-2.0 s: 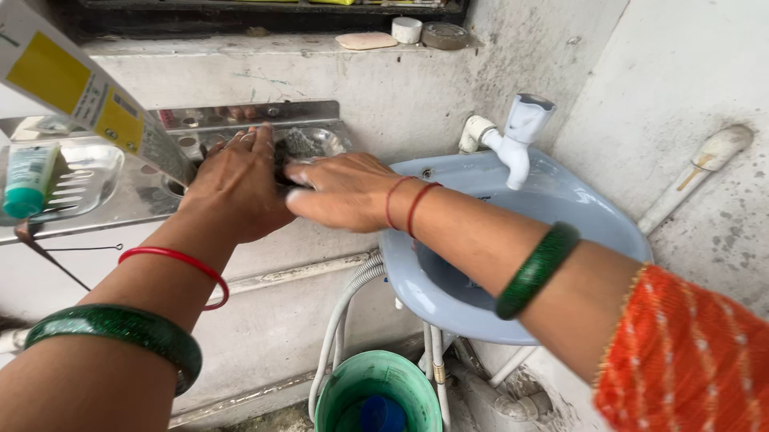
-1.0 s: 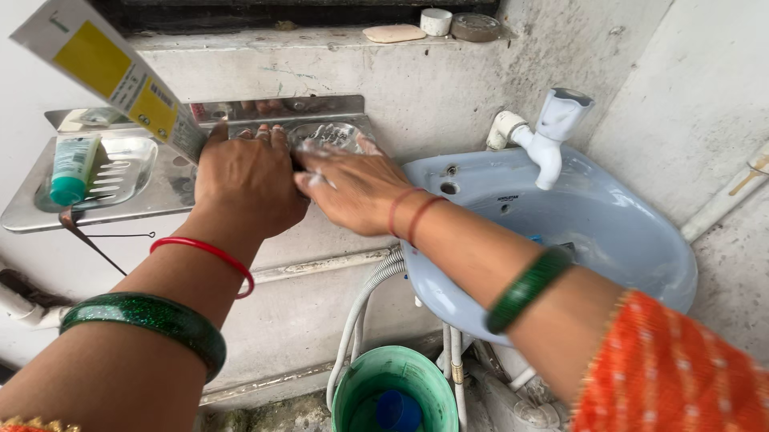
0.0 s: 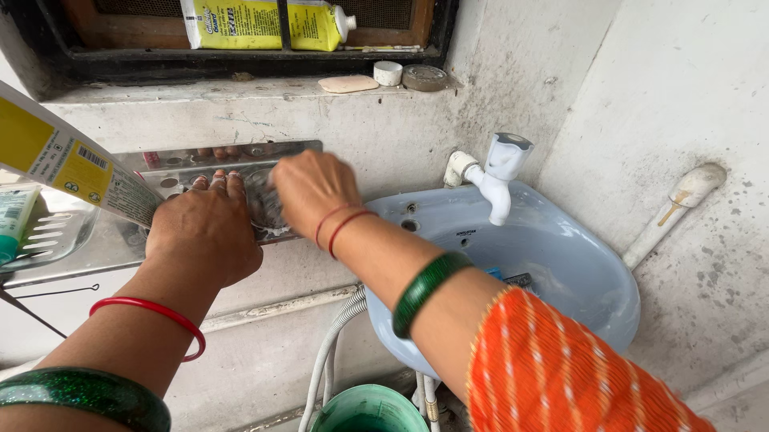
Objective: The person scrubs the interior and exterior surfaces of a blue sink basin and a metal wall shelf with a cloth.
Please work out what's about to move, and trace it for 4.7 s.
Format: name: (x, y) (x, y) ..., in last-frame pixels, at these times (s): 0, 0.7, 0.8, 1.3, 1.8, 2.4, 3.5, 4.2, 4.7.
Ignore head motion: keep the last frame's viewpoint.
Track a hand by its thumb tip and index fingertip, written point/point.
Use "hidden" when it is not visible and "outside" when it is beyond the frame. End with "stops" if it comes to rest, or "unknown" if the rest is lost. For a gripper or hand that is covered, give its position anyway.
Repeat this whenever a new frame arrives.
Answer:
small soapy scrubbing cloth: (267, 202) (267, 204) (270, 219) (277, 210) (278, 208) (275, 209) (280, 216) (269, 230) (266, 219)
left hand: (231, 236)/(229, 177) (246, 233)/(239, 172) (247, 233)/(239, 171) (261, 243)/(245, 174) (280, 255)/(233, 194) (287, 259)/(237, 201) (292, 246)/(244, 196) (269, 261)/(238, 182) (261, 256)/(233, 180)
right hand: (307, 192)/(296, 198) (267, 207)/(260, 197) (292, 220)/(281, 211) (293, 221)/(278, 201) (287, 220)/(274, 199) (284, 235)/(272, 204) (276, 236)/(290, 197) (285, 247)/(282, 221) (270, 238)/(314, 208)

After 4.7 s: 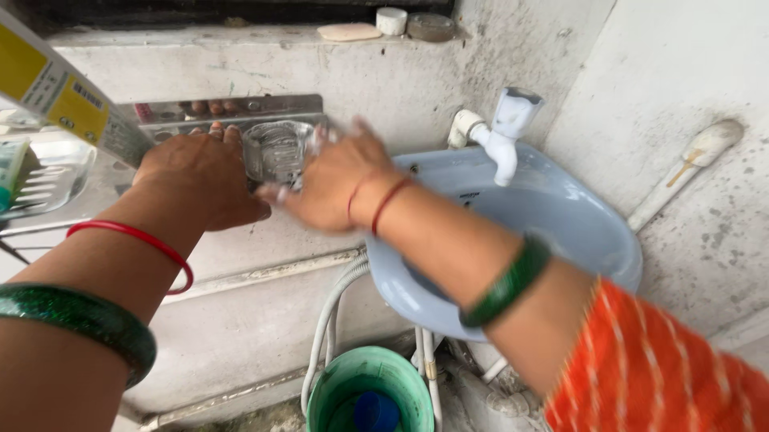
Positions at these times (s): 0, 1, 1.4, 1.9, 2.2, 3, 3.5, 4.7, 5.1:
small soapy scrubbing cloth: (263, 173) (258, 154) (255, 147) (262, 148) hidden hidden hidden (303, 172) (262, 160)
left hand: (259, 212)/(226, 133) (270, 213)/(219, 139) (267, 220)/(220, 141) (267, 219)/(221, 145) (266, 214)/(224, 132) (278, 213)/(232, 129) (275, 209)/(229, 124) (244, 220)/(221, 138) (242, 220)/(213, 155)
right hand: (267, 192)/(311, 163) (264, 169)/(266, 118) (281, 171)/(269, 130) (270, 169)/(265, 122) (272, 161)/(286, 117) (261, 155)/(242, 125) (282, 158)/(295, 113) (321, 174)/(281, 163) (259, 173)/(258, 141)

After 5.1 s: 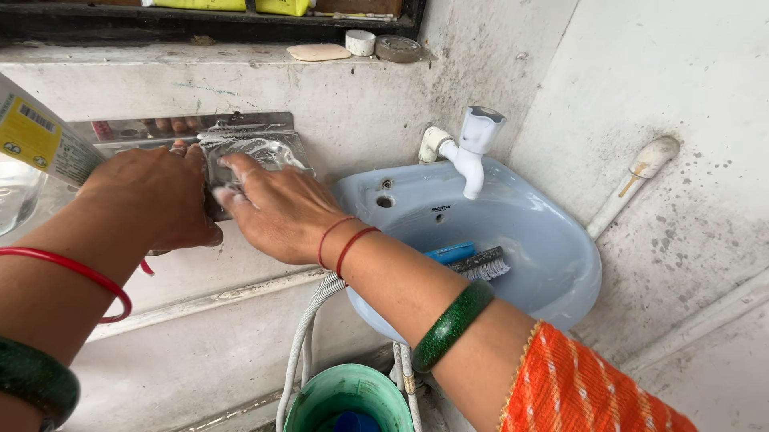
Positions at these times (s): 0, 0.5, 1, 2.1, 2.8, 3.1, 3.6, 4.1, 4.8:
small soapy scrubbing cloth: (228, 180) hidden hidden (232, 171) hidden hidden hidden (237, 195) (180, 191)
left hand: (208, 241)/(178, 176) (214, 237)/(184, 160) (209, 243)/(182, 161) (210, 237)/(180, 185) (213, 243)/(188, 169) (212, 242)/(188, 165) (208, 241)/(181, 161) (189, 217)/(183, 189) (110, 262)/(126, 242)
right hand: (225, 194)/(224, 161) (239, 195)/(262, 165) (242, 181)/(229, 149) (246, 187)/(221, 182) (275, 147)/(257, 149) (290, 188)/(282, 186) (282, 161)/(271, 156) (248, 219)/(234, 184) (209, 194)/(186, 178)

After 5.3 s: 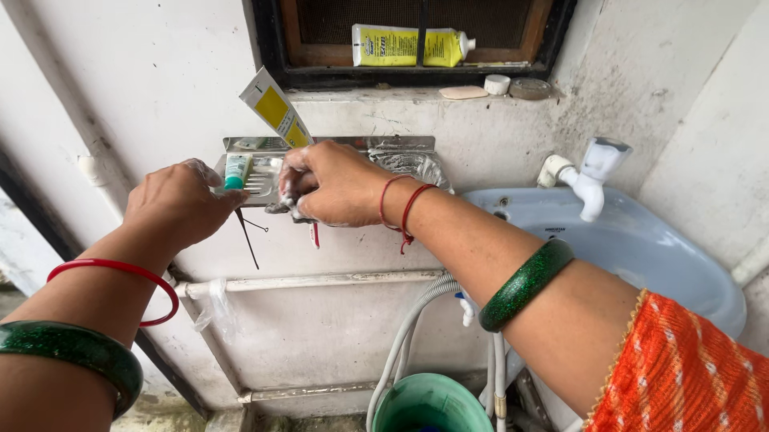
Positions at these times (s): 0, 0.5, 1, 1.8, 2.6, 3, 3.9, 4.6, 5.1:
small soapy scrubbing cloth: (292, 198) (280, 178) (273, 200) hidden (244, 190) (260, 197) (231, 182) (242, 195) (252, 206)
small green tube with teal cap: (237, 170) (237, 170) (236, 167) (215, 160) (215, 164) (214, 161) (191, 162) (216, 152) (243, 165)
left hand: (249, 198)/(210, 195) (264, 191)/(225, 197) (270, 173)/(231, 186) (228, 163)/(234, 197) (216, 162)/(223, 192) (229, 162)/(235, 197) (189, 170)/(219, 184) (229, 164)/(232, 189) (250, 162)/(240, 195)
right hand: (302, 210)/(289, 197) (285, 193)/(277, 182) (283, 203)/(279, 201) (302, 197)/(298, 197) (241, 195)/(255, 188) (261, 206)/(270, 190) (240, 195)/(232, 170) (274, 207)/(293, 201) (257, 212)/(250, 205)

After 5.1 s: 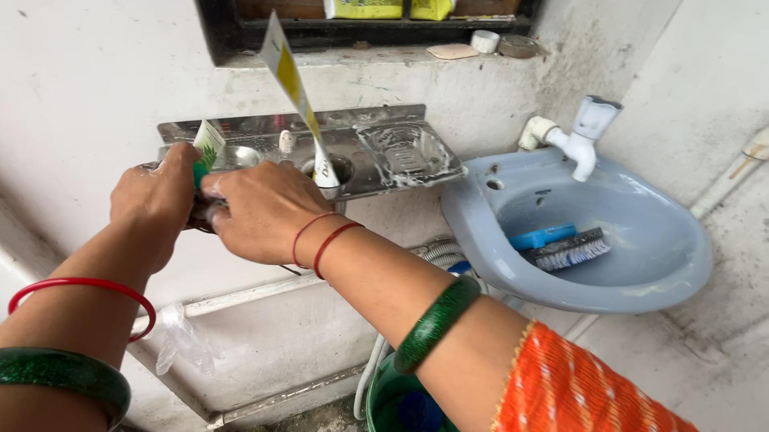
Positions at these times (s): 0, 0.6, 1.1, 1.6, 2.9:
small soapy scrubbing cloth: (207, 206) (229, 201) (236, 196) (249, 188) (397, 176)
small green tube with teal cap: (205, 150) (208, 170) (232, 175) stops
large white and yellow tube: (296, 94) (296, 94) (296, 94) (296, 94) (317, 118)
left hand: (188, 151)/(176, 195) (195, 186)/(190, 163) (202, 180)/(207, 152) (203, 190)/(219, 148) (306, 174)/(260, 138)
right hand: (217, 212)/(203, 205) (237, 210)/(243, 195) (230, 231)/(246, 182) (231, 236)/(237, 176) (384, 220)/(384, 174)

